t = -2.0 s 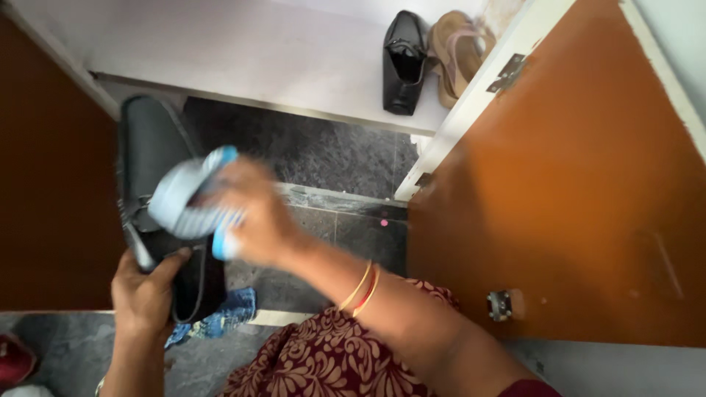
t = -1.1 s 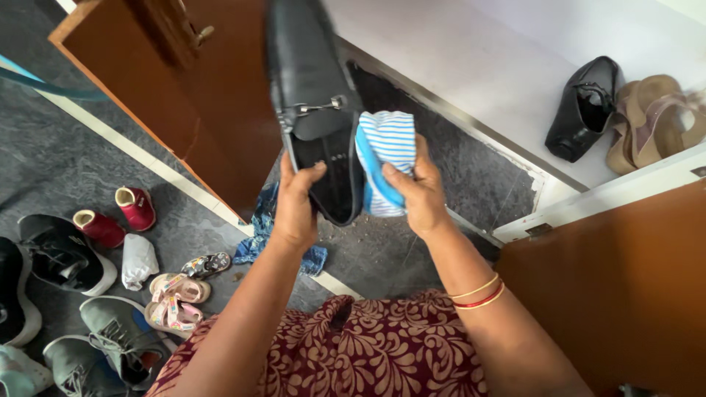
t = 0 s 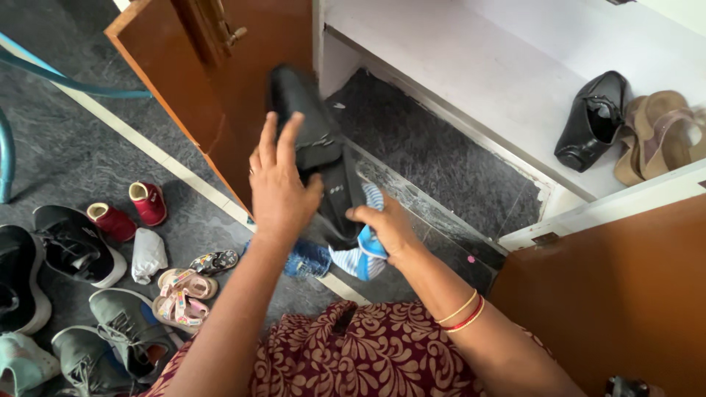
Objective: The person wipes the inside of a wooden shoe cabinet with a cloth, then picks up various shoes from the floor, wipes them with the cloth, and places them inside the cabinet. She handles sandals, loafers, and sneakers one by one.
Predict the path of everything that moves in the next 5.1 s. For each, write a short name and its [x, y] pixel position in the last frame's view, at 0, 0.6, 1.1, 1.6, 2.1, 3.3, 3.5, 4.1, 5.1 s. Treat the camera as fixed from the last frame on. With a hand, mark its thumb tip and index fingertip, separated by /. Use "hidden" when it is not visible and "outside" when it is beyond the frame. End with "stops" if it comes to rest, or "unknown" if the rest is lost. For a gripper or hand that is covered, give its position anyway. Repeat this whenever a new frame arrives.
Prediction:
black leather loafer: [318, 154] [297, 179] [294, 152] [280, 143] [294, 147] [333, 152] [328, 149] [318, 150] [409, 127]
blue and white striped cloth: [364, 245] [364, 245] [384, 198] [350, 215] [369, 221] [346, 214] [344, 223] [345, 231] [377, 246]
left hand: [315, 178]/[291, 126] [291, 164]/[281, 136] [304, 155]/[304, 143] [290, 145]/[286, 142] [297, 148]/[293, 137] [304, 166]/[338, 175] [296, 165]/[329, 168] [283, 162]/[322, 160] [344, 163]/[345, 153]
right hand: [353, 213]/[349, 198] [342, 218]/[342, 204] [377, 177]/[373, 166] [328, 235]/[346, 193] [353, 211]/[365, 190] [341, 230]/[337, 190] [341, 244]/[332, 218] [345, 241]/[338, 226] [367, 218]/[379, 188]

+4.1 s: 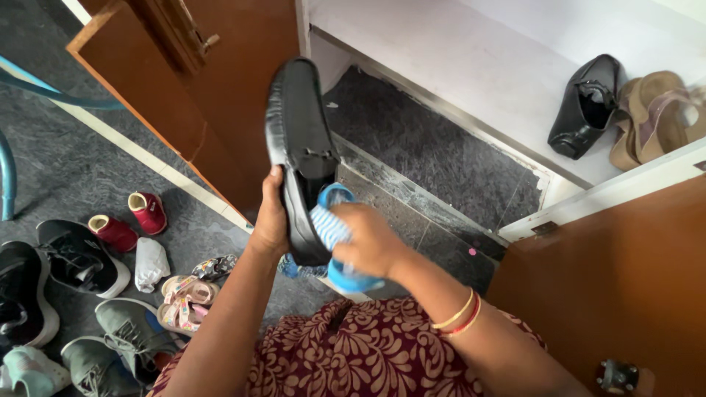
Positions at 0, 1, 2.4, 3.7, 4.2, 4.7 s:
black leather loafer: [301, 154] [347, 129] [570, 75] [541, 114] stops
blue and white striped cloth: [336, 234] [371, 247] [531, 169] [380, 225] [354, 246] [351, 248]
grey sneaker with blue stripe: [136, 341] [136, 341] [136, 341] [136, 341] [136, 341] [121, 349]
left hand: [271, 165]/[311, 162] [334, 165]/[335, 154] [574, 104]/[542, 64] [290, 245]/[282, 235] [163, 308]/[144, 320] [149, 348]/[151, 370]
right hand: [337, 243]/[330, 228] [358, 219]/[370, 188] [560, 149]/[570, 145] [402, 226]/[390, 186] [370, 244]/[359, 220] [367, 241]/[355, 221]

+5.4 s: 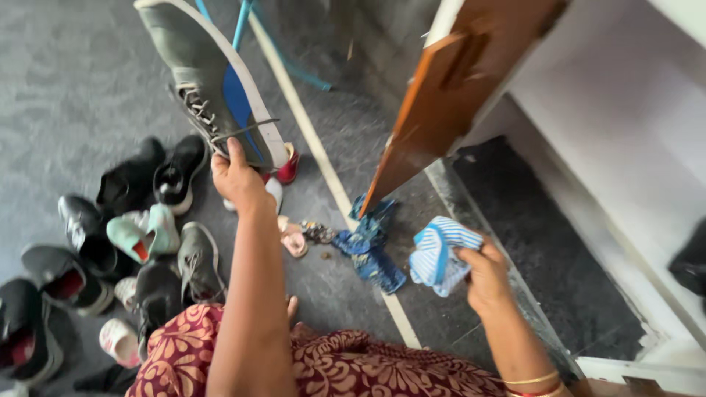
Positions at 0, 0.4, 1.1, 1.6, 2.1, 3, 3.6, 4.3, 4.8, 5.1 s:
blue and white striped cloth: [443, 254] [513, 233] [597, 247] [484, 249] [487, 255] [537, 236] [465, 231] [471, 240] [438, 253] [538, 253]
grey sneaker with blue stripe: [212, 86] [437, 128] [517, 212] [477, 155] [483, 172] [482, 213] [504, 270] [509, 279] [484, 300] [477, 296]
left hand: [231, 142]/[235, 142] [399, 190]/[405, 187] [481, 245]/[471, 232] [450, 193]/[453, 195] [457, 202]/[462, 201] [455, 255]/[466, 253] [457, 281]/[479, 272] [450, 287]/[457, 286] [450, 331]/[467, 325] [457, 323]/[461, 316]
right hand: [459, 252]/[459, 232] [535, 240]/[546, 218] [593, 243]/[620, 228] [479, 268]/[477, 246] [483, 274]/[482, 255] [537, 254]/[548, 231] [470, 251]/[455, 226] [486, 253]/[487, 225] [426, 273]/[412, 261] [528, 265]/[524, 244]

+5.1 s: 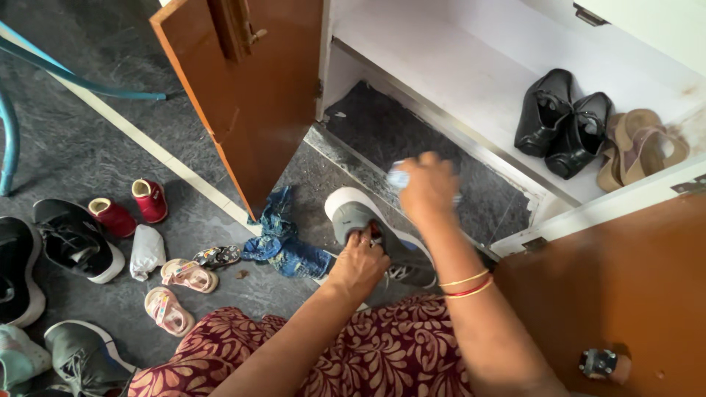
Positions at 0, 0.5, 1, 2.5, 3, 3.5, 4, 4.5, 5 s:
blue and white striped cloth: [402, 176] [404, 187] [418, 192] [378, 166] [385, 227] [372, 197] [378, 182] [361, 187] [424, 183]
grey sneaker with blue stripe: [381, 237] [379, 225] [364, 194] [353, 173] [327, 174] [363, 182] [343, 178] [327, 167] [361, 180]
left hand: [376, 270]/[377, 262] [367, 259]/[374, 247] [335, 229]/[346, 219] [325, 182]/[336, 185] [285, 163]/[300, 162] [339, 194]/[352, 196] [281, 169]/[308, 165] [259, 161]/[288, 150] [356, 262]/[360, 245]
right hand: [399, 191]/[388, 174] [413, 174]/[402, 165] [428, 197]/[417, 190] [378, 192]/[376, 161] [393, 218]/[385, 201] [371, 220]/[368, 200] [369, 214]/[379, 196] [368, 218]/[371, 202] [424, 184]/[432, 159]

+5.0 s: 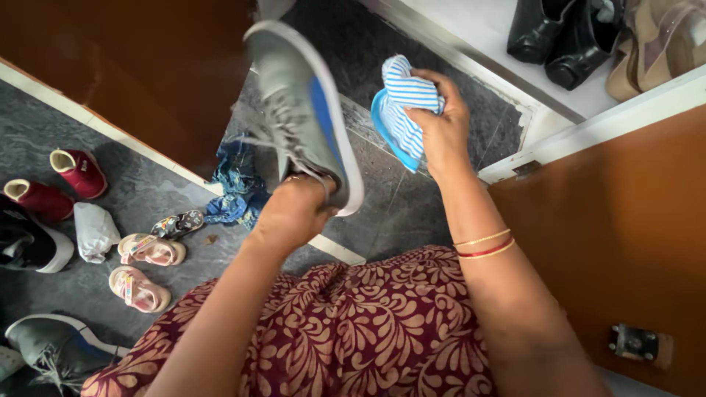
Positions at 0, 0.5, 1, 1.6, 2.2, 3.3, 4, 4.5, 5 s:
blue and white striped cloth: [405, 108] [352, 194] [371, 190] [439, 162] [441, 153] [385, 170] [232, 235] stops
grey sneaker with blue stripe: [307, 116] [318, 115] [327, 93] outside outside outside stops
grey sneaker with blue stripe: [61, 351] [61, 351] [61, 351] [61, 351] [61, 351] [61, 351] outside outside hidden
left hand: [330, 210]/[333, 190] [328, 208]/[331, 188] [319, 194]/[324, 178] [450, 2]/outside [494, 15]/outside [311, 199]/[319, 176] [118, 350]/[50, 384] [76, 369]/[32, 396] outside
right hand: [405, 110]/[413, 75] [375, 172]/[355, 148] [387, 178]/[375, 172] [450, 139]/[439, 121] [453, 139]/[444, 122] [391, 169]/[373, 140] [230, 229]/[218, 210] [229, 229]/[213, 211] [242, 224]/[225, 190]

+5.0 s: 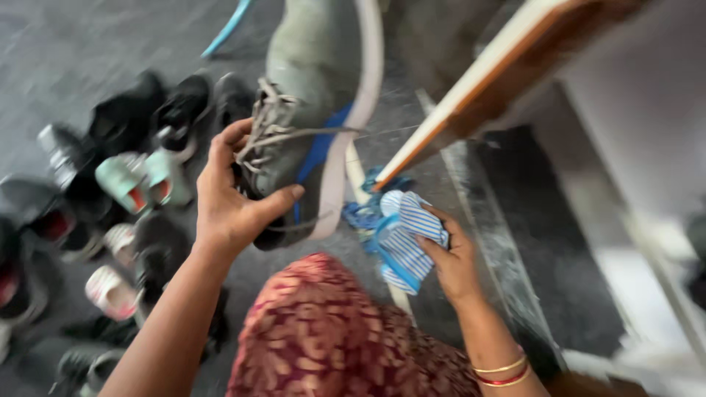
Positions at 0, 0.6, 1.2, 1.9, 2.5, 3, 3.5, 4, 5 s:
blue and white striped cloth: [408, 239] [550, 275] [688, 220] [582, 249] [575, 261] [528, 258] [567, 249] [561, 266] [584, 240]
grey sneaker with blue stripe: [312, 116] [653, 234] [587, 253] [565, 215] [550, 201] [551, 196] [640, 223] [639, 228] [643, 263]
left hand: [298, 191]/[255, 126] [489, 236]/[505, 203] [455, 225]/[483, 214] [444, 211]/[466, 196] [445, 212]/[460, 193] [448, 213]/[462, 190] [505, 235]/[508, 198] [525, 244]/[517, 202] [479, 276]/[533, 214]
right hand: [420, 238]/[426, 209] [539, 256]/[553, 229] [638, 240]/[687, 218] [581, 265]/[600, 244] [568, 268]/[574, 250] [530, 280]/[518, 268] [540, 249]/[584, 235] [558, 259]/[583, 251] [550, 272]/[582, 254]

